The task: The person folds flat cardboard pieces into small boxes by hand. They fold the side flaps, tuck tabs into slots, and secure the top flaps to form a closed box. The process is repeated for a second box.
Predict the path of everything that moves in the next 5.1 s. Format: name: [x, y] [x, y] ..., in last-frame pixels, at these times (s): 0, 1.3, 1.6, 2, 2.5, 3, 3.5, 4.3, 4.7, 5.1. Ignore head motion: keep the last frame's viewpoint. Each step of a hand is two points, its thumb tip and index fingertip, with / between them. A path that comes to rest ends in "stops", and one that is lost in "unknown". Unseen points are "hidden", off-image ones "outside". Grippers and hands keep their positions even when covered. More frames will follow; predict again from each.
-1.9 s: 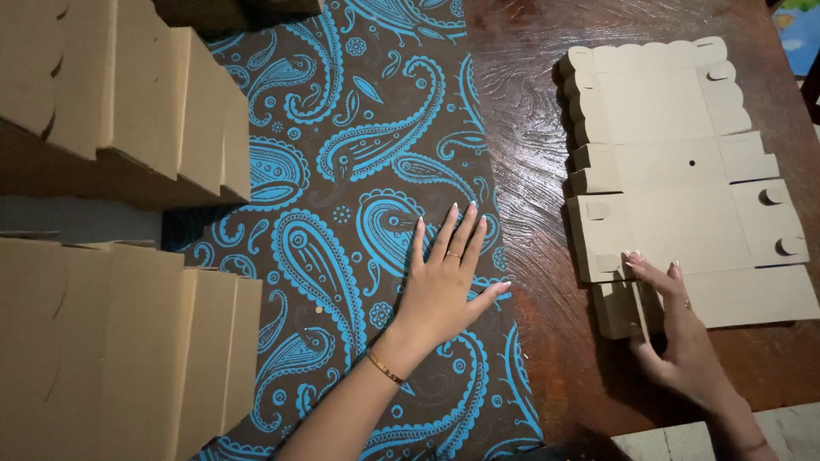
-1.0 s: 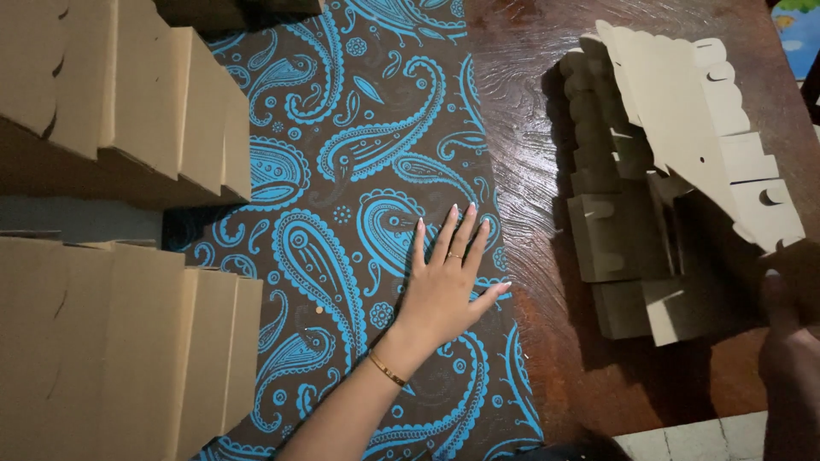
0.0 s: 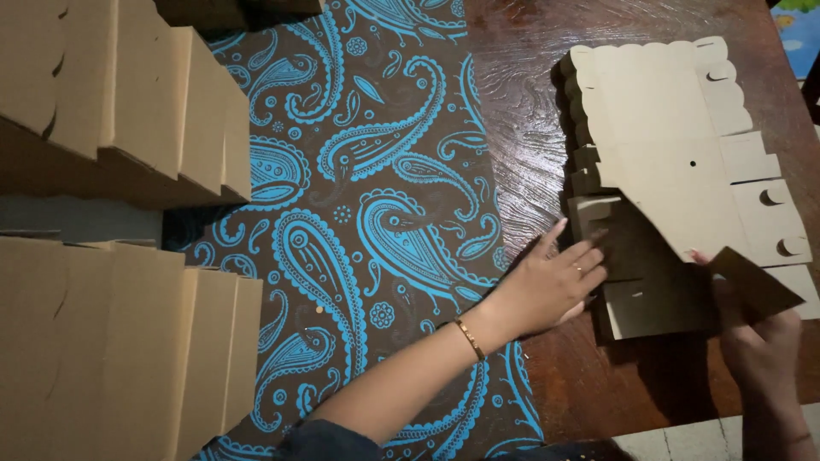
scalloped brown cardboard box blank: [685, 177] hidden hidden hidden [662, 183] [568, 154] [462, 158] [446, 155] [442, 162] [440, 161]
left hand: [582, 303]/[602, 271] [580, 303]/[593, 268] [580, 304]/[591, 269] [581, 304]/[590, 269] [607, 329]/[606, 238] [506, 245]/[490, 181] [444, 287]/[430, 203] [399, 279]/[415, 268] [375, 272]/[389, 277] [387, 268]/[401, 272]

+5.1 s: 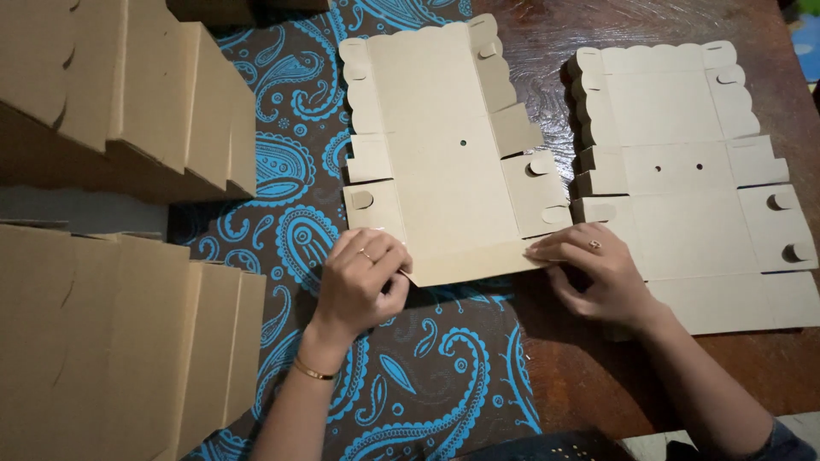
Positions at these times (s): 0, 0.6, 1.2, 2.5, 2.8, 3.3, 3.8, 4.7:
left hand: [391, 266]/[405, 269] [388, 233]/[391, 223] [434, 278]/[430, 228] [433, 281]/[428, 229] [433, 280]/[428, 230] [433, 281]/[427, 229] stops
right hand: [545, 266]/[533, 260] [548, 241]/[546, 210] [529, 277]/[521, 224] [544, 273]/[520, 225] [546, 273]/[521, 226] [546, 275]/[520, 227] [547, 271]/[522, 224] [554, 269]/[522, 225]

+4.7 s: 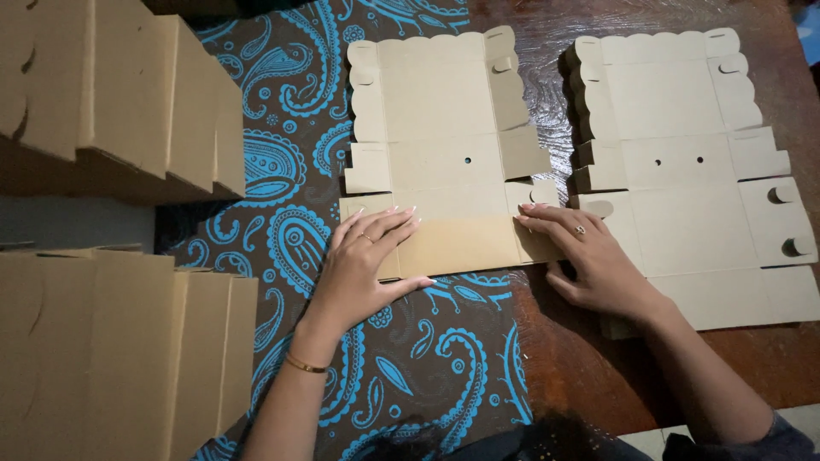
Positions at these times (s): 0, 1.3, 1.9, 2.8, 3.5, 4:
scalloped brown cardboard box blank: [447, 166] [462, 186] [449, 199] [469, 225] [468, 199] [442, 218]
left hand: [429, 285]/[419, 226] [381, 241]/[379, 233] [424, 261]/[395, 203] [383, 242]/[368, 248] [388, 235]/[312, 181] [430, 269]/[395, 191]
right hand: [552, 270]/[519, 225] [603, 213]/[586, 212] [543, 270]/[535, 208] [563, 245]/[572, 221] [562, 240]/[568, 198] [534, 259]/[527, 210]

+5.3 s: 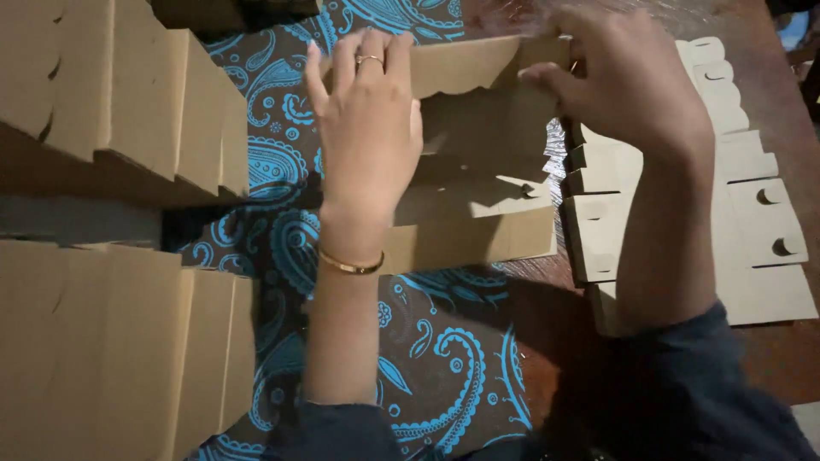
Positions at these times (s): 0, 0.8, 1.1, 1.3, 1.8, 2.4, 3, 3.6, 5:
scalloped brown cardboard box blank: [448, 160] [441, 146] [435, 147] [436, 153] [427, 156] [435, 187] [410, 163] [417, 170] [433, 173]
left hand: [407, 96]/[406, 40] [501, 97]/[426, 170] [491, 58]/[445, 106] [489, 50]/[468, 94] [487, 125]/[475, 153] [469, 185]/[461, 200] [513, 180]/[528, 162] [526, 195]/[539, 165] [544, 198]/[551, 168]
right hand: [533, 76]/[540, 52] [520, 81]/[513, 41] [520, 70]/[510, 39] [479, 97]/[509, 62] [525, 140]/[526, 139] [535, 181]/[549, 170] [544, 174]/[562, 180] [568, 171]/[586, 174] [581, 202]/[590, 182]

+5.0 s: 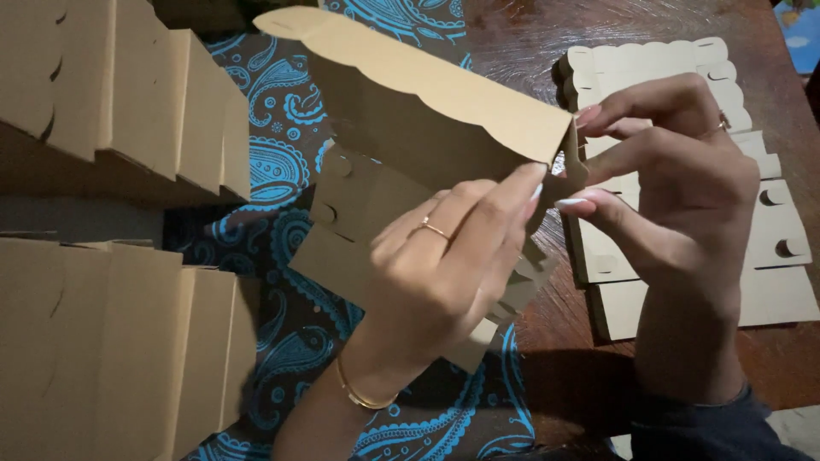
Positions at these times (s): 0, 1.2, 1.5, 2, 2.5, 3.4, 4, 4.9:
scalloped brown cardboard box blank: [423, 173] [491, 243] [496, 257] [499, 258] [499, 258] [508, 260] [410, 200] [435, 178]
left hand: [530, 196]/[535, 167] [423, 173]/[439, 104] [426, 199]/[487, 127] [470, 169]/[452, 187] [505, 183]/[483, 197] [514, 181]/[477, 111] [242, 95]/[251, 61] [511, 197]/[444, 117]
right hand: [568, 200]/[578, 181] [661, 92]/[652, 62] [575, 202]/[550, 156] [553, 168]/[617, 133] [530, 175]/[546, 158] [539, 212]/[516, 159] [538, 256]/[523, 144] [500, 202]/[469, 164]

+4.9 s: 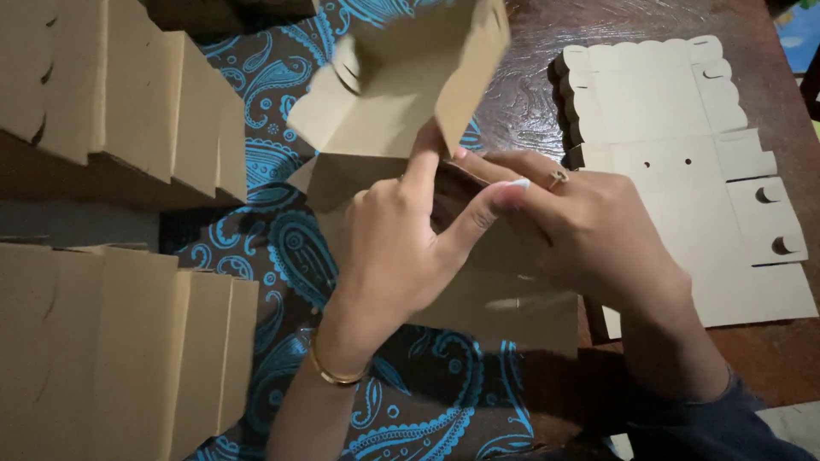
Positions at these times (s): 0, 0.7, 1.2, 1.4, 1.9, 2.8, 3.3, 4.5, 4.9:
scalloped brown cardboard box blank: [429, 179] [446, 206] [448, 168] [435, 168] [418, 162] [408, 157] [461, 136] [490, 175] [455, 194]
left hand: [505, 198]/[437, 118] [422, 163]/[417, 111] [468, 171]/[474, 126] [481, 190]/[494, 142] [478, 200]/[499, 127] [457, 198]/[490, 132] [500, 198]/[488, 105] [364, 188]/[369, 151] [418, 188]/[440, 176]
right hand: [495, 203]/[463, 164] [515, 199]/[542, 145] [541, 137]/[547, 162] [524, 166]/[546, 182] [513, 167]/[536, 190] [503, 170]/[507, 105] [542, 133]/[527, 103] [612, 86]/[583, 127] [542, 131]/[516, 193]

